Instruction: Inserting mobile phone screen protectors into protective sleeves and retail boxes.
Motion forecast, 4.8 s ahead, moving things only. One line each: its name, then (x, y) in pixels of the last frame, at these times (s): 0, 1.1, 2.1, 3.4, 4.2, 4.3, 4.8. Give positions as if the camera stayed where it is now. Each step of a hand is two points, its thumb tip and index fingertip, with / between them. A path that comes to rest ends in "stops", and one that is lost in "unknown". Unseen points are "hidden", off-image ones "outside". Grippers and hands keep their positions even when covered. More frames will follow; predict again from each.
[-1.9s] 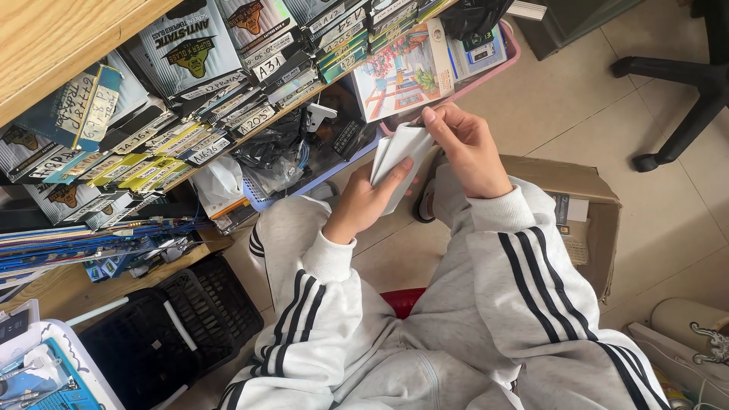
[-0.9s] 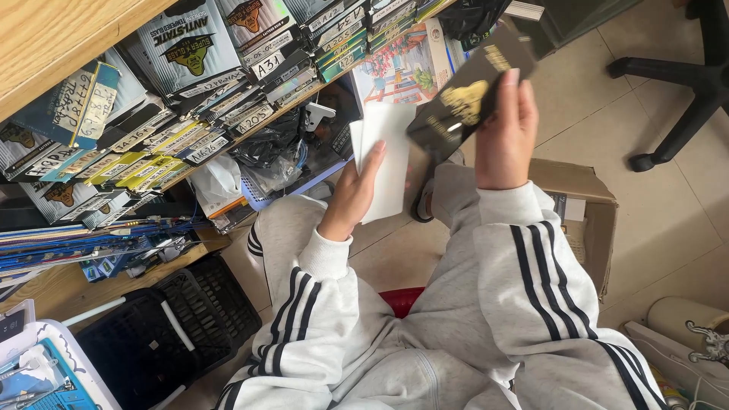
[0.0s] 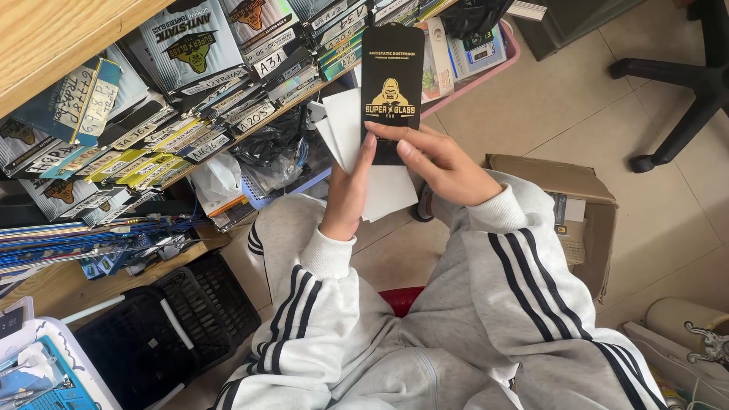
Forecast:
black Super Glass screen protector: (392, 97) (430, 116) (400, 103) (395, 102) (383, 99) (379, 98) (414, 113)
white protective sleeve: (371, 159) (396, 177) (377, 171) (375, 165) (370, 165) (370, 165) (384, 171)
white protective sleeve: (330, 139) (359, 143) (335, 142) (334, 142) (327, 140) (324, 140) (347, 142)
left hand: (379, 132)/(371, 126) (401, 160)/(409, 152) (377, 152)/(381, 135) (378, 144)/(372, 126) (370, 132)/(359, 126) (364, 130)/(357, 129) (395, 145)/(385, 140)
right hand: (403, 144)/(373, 124) (443, 109)/(419, 82) (420, 125)/(397, 103) (404, 145)/(376, 133) (393, 148)/(363, 130) (396, 148)/(376, 152) (450, 94)/(439, 68)

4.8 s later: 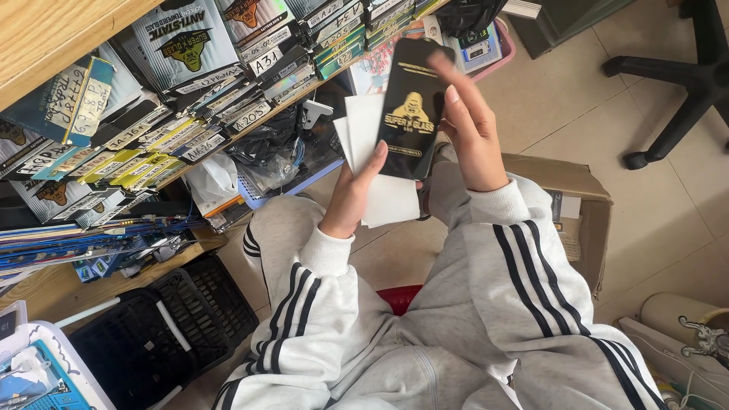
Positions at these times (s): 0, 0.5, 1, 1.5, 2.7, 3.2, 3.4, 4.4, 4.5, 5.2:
black Super Glass screen protector: (412, 109) (423, 99) (490, 63) (483, 65) (462, 72) (436, 85) (440, 94) hidden hidden hidden
white protective sleeve: (382, 169) (377, 151) (393, 169) (401, 170) (403, 185) (397, 180) (401, 185) (396, 181) (399, 179) (512, 152)
white protective sleeve: (344, 139) (337, 139) (356, 143) (366, 155) (369, 156) (362, 153) (366, 155) (363, 155) (365, 153) (402, 177)
left hand: (393, 142)/(382, 137) (372, 131)/(370, 131) (392, 150)/(355, 101) (391, 148)/(386, 133) (400, 156)/(397, 147) (389, 145)/(392, 146) (395, 154)/(395, 150) (393, 147)/(392, 149) (393, 146)/(394, 149) (403, 147)/(412, 144)
right hand: (448, 89)/(437, 64) (433, 96)/(426, 100) (500, 79)/(497, 60) (491, 79)/(490, 61) (463, 95)/(469, 71) (429, 106)/(432, 86) (451, 97)/(482, 50) (406, 125)/(406, 137) (402, 133)/(399, 133) (565, 149)/(554, 140)

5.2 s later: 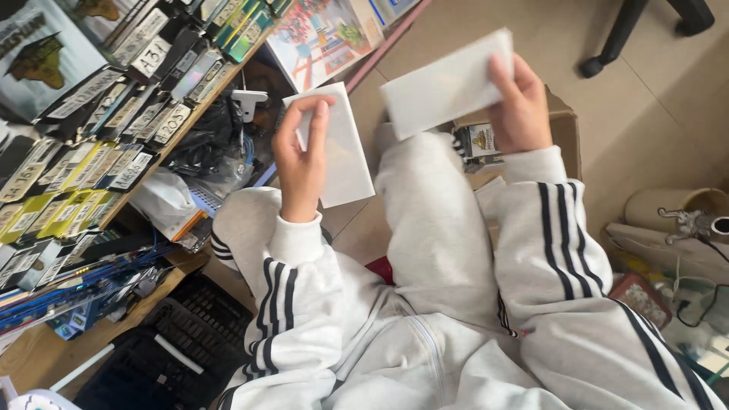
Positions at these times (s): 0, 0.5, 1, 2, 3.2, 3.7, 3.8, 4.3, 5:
white protective sleeve: (448, 85) (535, 189) hidden hidden hidden hidden hidden hidden hidden
white protective sleeve: (333, 143) (338, 149) (330, 147) (306, 141) (323, 131) (317, 136) (322, 140) (303, 134) (310, 136)
black Super Glass screen protector: hidden hidden hidden hidden (357, 18) (334, 55) (333, 60) (296, 50) (307, 52)
left hand: (323, 111)/(333, 106) (325, 111)/(337, 104) (308, 112)/(327, 100) (290, 111)/(268, 74) (311, 122)/(308, 130) (297, 119)/(308, 109) (310, 121)/(311, 105) (287, 115)/(295, 114) (295, 118)/(301, 113)
right hand: (497, 67)/(485, 60) (572, 181)/(566, 186) (553, 135)/(540, 137) (297, 72)/(303, 103) outside (349, 27)/(337, 20) (344, 30)/(337, 9) (305, 94)/(274, 73) (312, 88)/(280, 55)

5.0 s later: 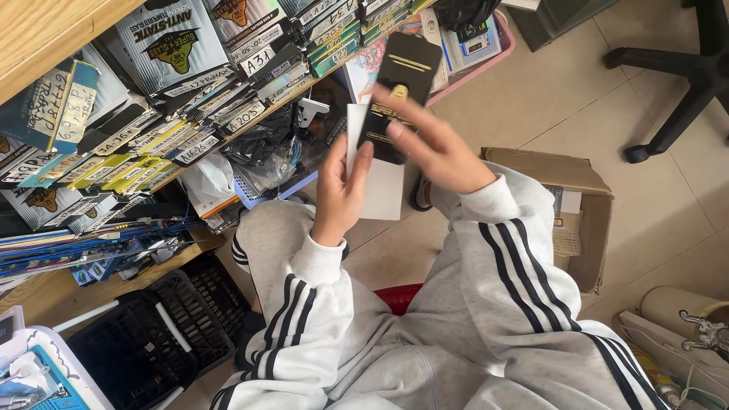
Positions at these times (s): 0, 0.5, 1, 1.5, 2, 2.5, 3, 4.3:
black Super Glass screen protector: (400, 98) (409, 106) (406, 101) (381, 93) (401, 100) (405, 101) (380, 90) (394, 92)
left hand: (369, 151)/(374, 147) (378, 154)/(379, 137) (371, 152)/(374, 138) (357, 147)/(360, 129) (368, 152)/(372, 150) (368, 152)/(371, 140) (351, 146)/(358, 132) (358, 149)/(364, 134)
right hand: (396, 131)/(376, 95) (422, 94)/(427, 40) (403, 118)/(389, 82) (377, 164)/(352, 130) (410, 112)/(404, 63) (407, 109)/(400, 64) (379, 157)/(352, 131) (383, 149)/(361, 114)

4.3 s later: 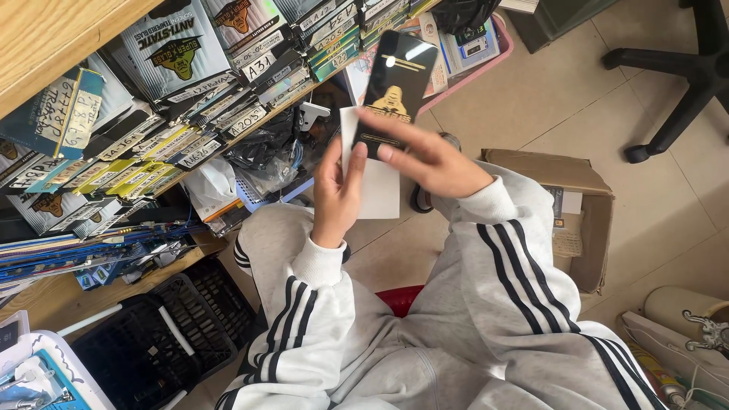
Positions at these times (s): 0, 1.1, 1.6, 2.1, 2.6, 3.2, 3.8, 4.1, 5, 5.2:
white protective sleeve: (374, 169) (358, 163) (383, 174) (374, 166) (385, 169) (386, 169) (389, 171) (382, 170) (493, 156) (569, 170)
black Super Glass screen protector: (394, 96) (367, 86) (413, 104) (456, 79) (447, 75) (435, 82) (409, 105) (403, 103) hidden hidden
left hand: (359, 152)/(364, 137) (344, 148)/(348, 133) (377, 158)/(377, 154) (361, 150)/(364, 165) (376, 156)/(377, 162) (370, 152)/(374, 160) (371, 153)/(377, 159) (370, 150)/(373, 162) (359, 195)/(371, 177) (394, 222)/(404, 210)
right hand: (383, 152)/(361, 117) (396, 137)/(369, 118) (425, 99)/(416, 82) (471, 77)/(455, 71) (462, 81)/(452, 78) (446, 89)/(441, 88) (410, 108)/(419, 96) (410, 112)/(420, 66) (503, 167)/(513, 138) (592, 186)/(583, 169)

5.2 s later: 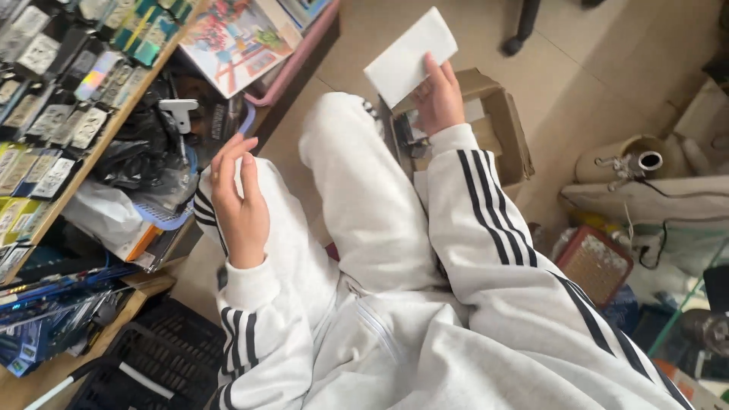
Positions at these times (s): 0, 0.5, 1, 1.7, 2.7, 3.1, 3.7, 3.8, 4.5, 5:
white protective sleeve: (410, 57) (471, 153) (445, 164) hidden hidden hidden hidden hidden hidden hidden
stack of white sleeves: (421, 187) (421, 187) (421, 187) (440, 179) (439, 176) (437, 174) (435, 179) (436, 181) (441, 188) (453, 153)
left hand: (250, 162)/(258, 148) (285, 167)/(253, 141) (213, 184)/(192, 178) (201, 179)/(180, 182) (198, 176)/(179, 180) (195, 176)/(179, 181) (198, 169)/(179, 176) (198, 169)/(179, 175) (196, 170)/(178, 176) (193, 154)/(178, 142)
right hand: (431, 61)/(423, 52) (482, 152)/(480, 154) (451, 180)/(453, 163) (449, 178)/(435, 159) (445, 182)/(439, 175) (438, 183)/(429, 155) (435, 187)/(430, 159) (435, 187)/(429, 159) (441, 189)/(438, 178) (452, 154)/(457, 146)

